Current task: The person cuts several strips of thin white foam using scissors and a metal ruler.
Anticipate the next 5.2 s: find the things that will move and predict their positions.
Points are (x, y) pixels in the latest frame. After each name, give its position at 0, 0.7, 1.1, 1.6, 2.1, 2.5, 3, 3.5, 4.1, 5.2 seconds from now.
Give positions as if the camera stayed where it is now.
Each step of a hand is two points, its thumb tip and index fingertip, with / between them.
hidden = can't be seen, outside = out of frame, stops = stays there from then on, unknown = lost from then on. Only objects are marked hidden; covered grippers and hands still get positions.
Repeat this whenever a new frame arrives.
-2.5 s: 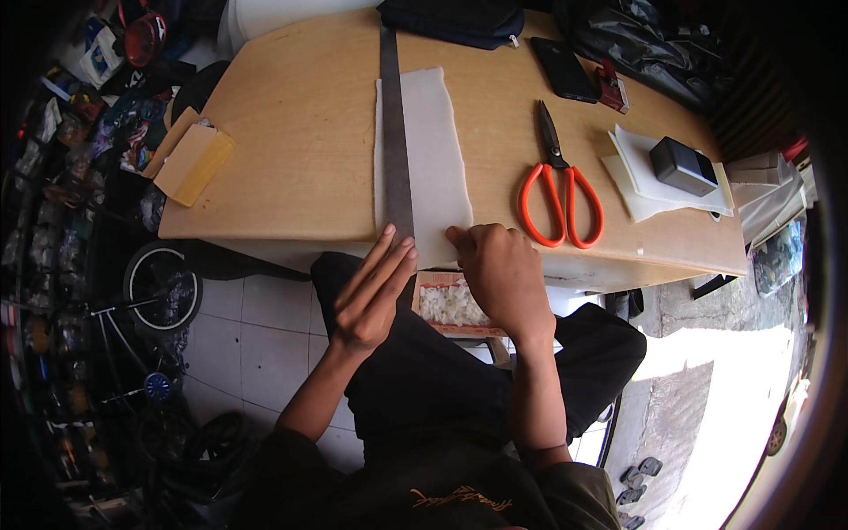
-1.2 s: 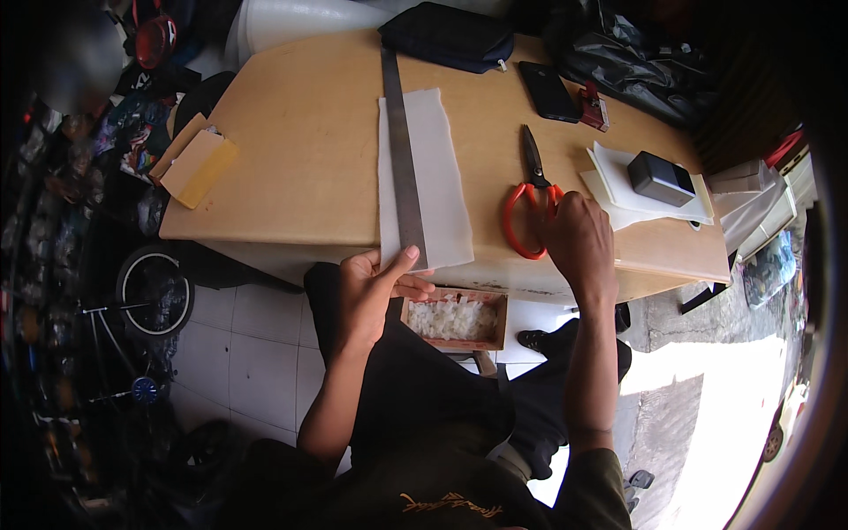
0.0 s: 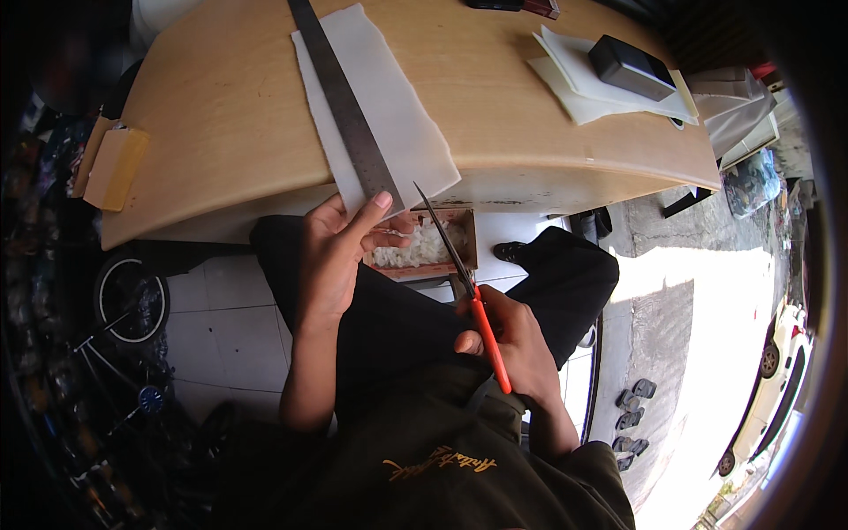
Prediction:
orange-handled scissors: (474, 294) (441, 296) (439, 302) (435, 300) (434, 300) (431, 302) (430, 294) stops
long metal ruler: (341, 99) (343, 116) (349, 136) (352, 151) (355, 158) (354, 165) (356, 169) (361, 173) (368, 190) (375, 200)
white foam sheet: (374, 117) (374, 132) (380, 150) (381, 164) (383, 170) (380, 178) (380, 179) (387, 188) (391, 202) (399, 217)
left hand: (384, 197)/(397, 194) (387, 219)/(388, 223) (390, 234)/(392, 236) (387, 234)/(391, 239) (388, 228)/(389, 227) (377, 219)/(379, 212) (379, 221)/(380, 212) (386, 230)/(386, 220) stops
right hand: (449, 348)/(474, 314) (419, 332)/(446, 338) (414, 332)/(449, 344) (412, 342)/(446, 344) (413, 337)/(445, 345) (407, 328)/(444, 347) (405, 318)/(442, 341) (405, 316)/(435, 331) (409, 330)/(447, 340) (404, 335)/(436, 278)

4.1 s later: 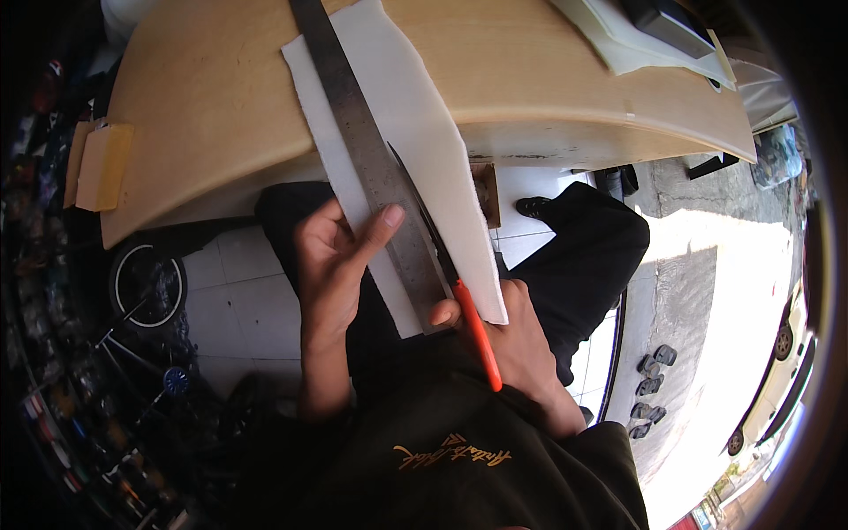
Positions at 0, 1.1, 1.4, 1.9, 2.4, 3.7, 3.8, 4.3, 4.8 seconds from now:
long metal ruler: (370, 152) (379, 164) (380, 163) (376, 167) (376, 172) (393, 179) (394, 181) stops
white foam sheet: (398, 164) (408, 181) (410, 184) (410, 184) (413, 190) (421, 190) (421, 192) (426, 200) (420, 195)
left hand: (390, 205)/(389, 191) (396, 204)/(394, 190) (391, 191)/(392, 178) (387, 193)/(391, 180) (387, 197)/(390, 184) (402, 194)/(406, 185) (405, 201)/(407, 191) (407, 200)/(408, 190) (410, 209)/(429, 186)
right hand: (425, 317)/(469, 319) (420, 322)/(456, 250) (425, 332)/(451, 258) (423, 366)/(462, 279) (435, 331)/(462, 289) (425, 302)/(456, 299) (422, 311)/(458, 305) (428, 308)/(470, 319) (427, 296)/(464, 312)

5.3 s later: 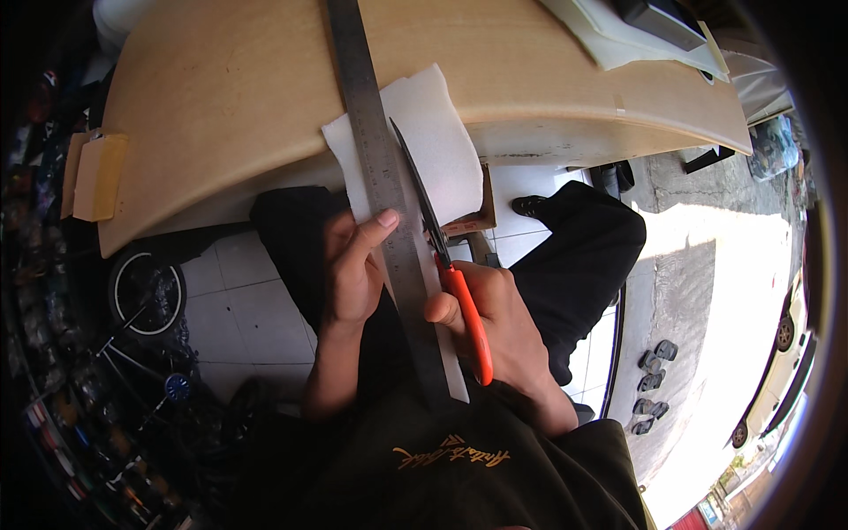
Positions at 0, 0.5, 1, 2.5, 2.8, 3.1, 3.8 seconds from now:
orange-handled scissors: (445, 261) (449, 262) (444, 263) (449, 231) (497, 238) (572, 237) (504, 258)
long metal ruler: (382, 183) (382, 182) (374, 195) (369, 184) (343, 188) (311, 202) (228, 112)
white foam sheet: (408, 196) (409, 200) (405, 213) (373, 204) (363, 192) (339, 216) (284, 118)
wide white foam strip: hidden hidden hidden (487, 167) (431, 208) stops
left hand: (383, 212)/(408, 203) (387, 217)/(422, 204) (383, 225)/(403, 237) (376, 214)/(412, 188) (341, 187)/(369, 179) (294, 155)/(305, 154) (228, 74)/(224, 73)
right hand: (411, 311)/(463, 315) (418, 319)/(466, 312) (420, 297)/(463, 315) (423, 269)/(444, 282) (463, 276)/(484, 277) (552, 239)/(543, 266) (477, 270)/(496, 290)

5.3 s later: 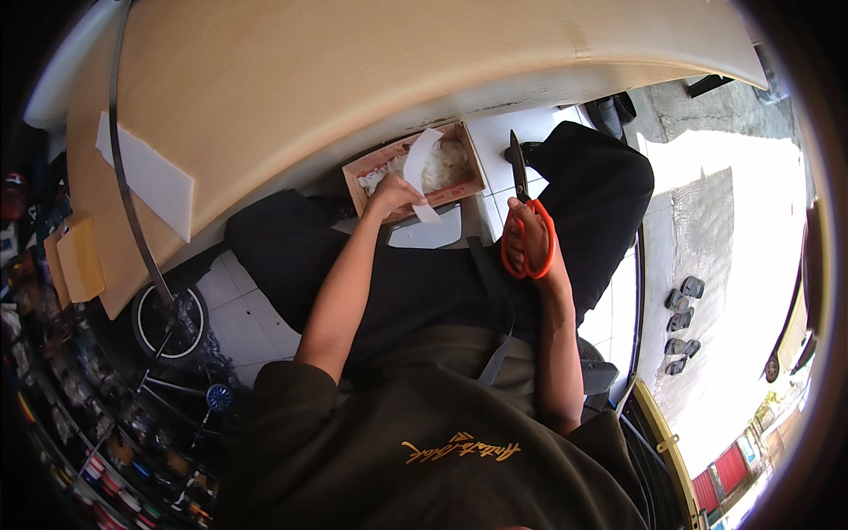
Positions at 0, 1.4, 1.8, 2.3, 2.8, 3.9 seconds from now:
orange-handled scissors: (525, 209) (453, 307) (447, 291) (444, 278) (433, 282) (428, 273)
wide white foam strip: (416, 172) (273, 57) (280, 69) (294, 74) (310, 96) (337, 116)
left hand: (425, 203)/(421, 198) (312, 166)/(224, 92) (332, 200)/(242, 113) (342, 212)/(252, 119) (358, 251)/(262, 137) (401, 303)/(320, 186)
right hand: (513, 200)/(520, 232) (438, 377)/(461, 324) (414, 352)/(462, 313) (406, 331)/(464, 314) (393, 340)/(458, 319) (385, 323)/(453, 315)

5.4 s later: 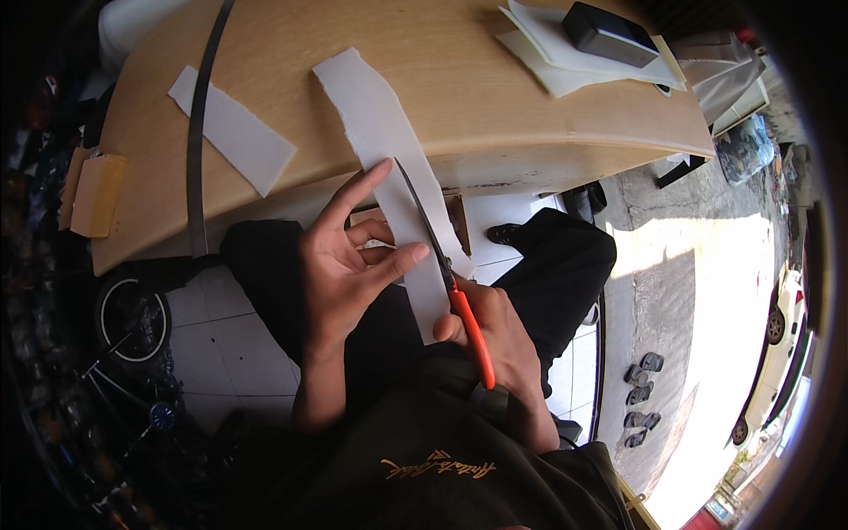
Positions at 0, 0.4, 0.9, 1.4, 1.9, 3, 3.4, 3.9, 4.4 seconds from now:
wide white foam strip: (404, 185) (409, 191) (417, 198) (417, 200) (416, 213) (420, 227) (412, 238) (416, 251) (429, 260)
left hand: (427, 246)/(387, 164) (436, 256)/(394, 167) (437, 272)/(402, 182) (421, 242)/(403, 186) (418, 245)/(396, 184) (409, 236)/(391, 190) (383, 189)/(385, 193) (386, 186)/(403, 162) (426, 219)/(481, 198)
right hand: (424, 330)/(449, 317) (420, 308)/(452, 319) (424, 295)/(466, 321) (420, 295)/(455, 315) (418, 293)/(458, 314) (422, 302)/(456, 317) (421, 333)/(465, 326) (424, 328)/(467, 326) (453, 342)/(473, 325)

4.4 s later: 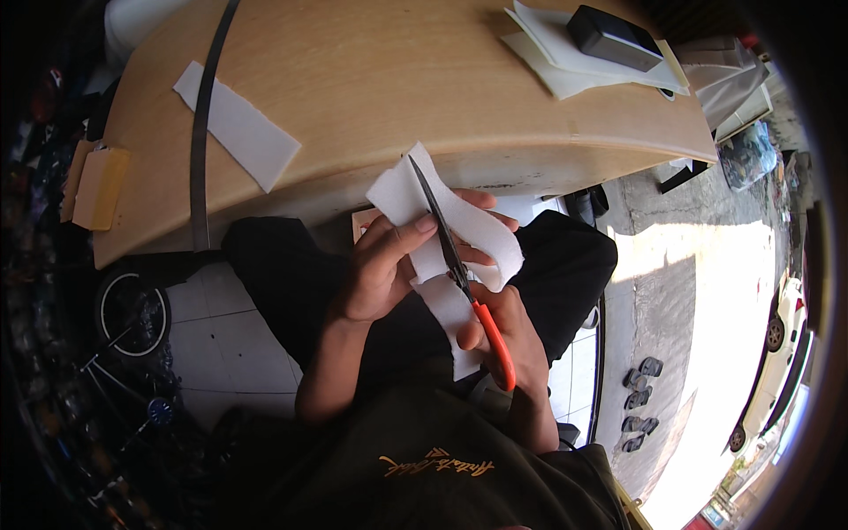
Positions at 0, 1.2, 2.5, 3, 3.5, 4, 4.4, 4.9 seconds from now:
orange-handled scissors: (464, 284) (463, 291) (469, 285) (456, 292) (566, 249) (480, 223) (412, 222) (354, 217)
wide white foam strip: (431, 258) (421, 255) (426, 265) (405, 269) (344, 250) (331, 286) (296, 296) (248, 316)
narrow white foam strip: hidden hidden hidden (437, 210) (412, 232) (416, 290) (391, 251) (311, 261)
left hand: (429, 217)/(484, 197) (427, 269)/(462, 259) (435, 250)/(480, 221) (447, 272)/(464, 260) (397, 264)/(404, 258) (402, 295)/(400, 290) (357, 282)/(365, 279) (291, 285)/(312, 284)
right hand: (454, 340)/(474, 325) (490, 339)/(458, 320) (490, 362)/(462, 317) (437, 362)/(462, 329) (522, 274)/(527, 266) (429, 271)/(432, 242) (371, 257)/(378, 239) (306, 267)/(308, 249)

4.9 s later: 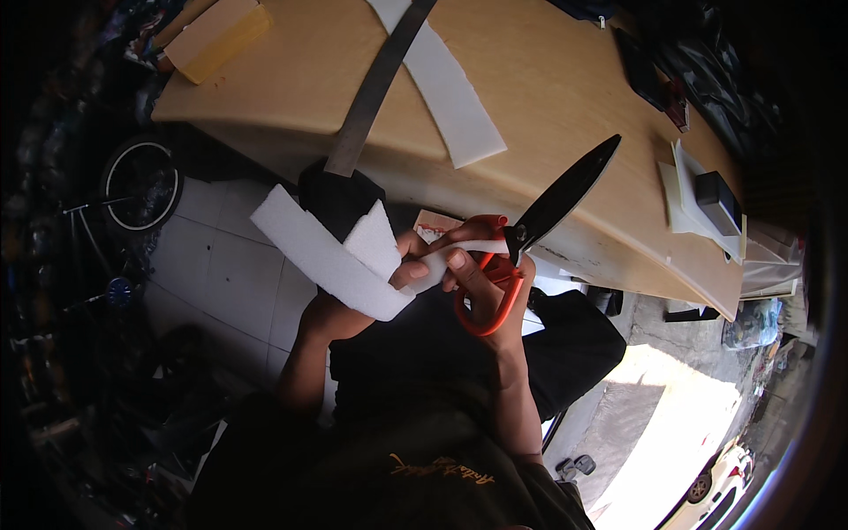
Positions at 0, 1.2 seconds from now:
orange-handled scissors: (521, 238) (407, 178)
wide white foam strip: (347, 268) (285, 268)
narrow white foam strip: (453, 252) (364, 274)
left hand: (426, 264)/(432, 271) (289, 212)/(305, 215)
right hand: (450, 256)/(453, 238) (360, 193)/(374, 195)

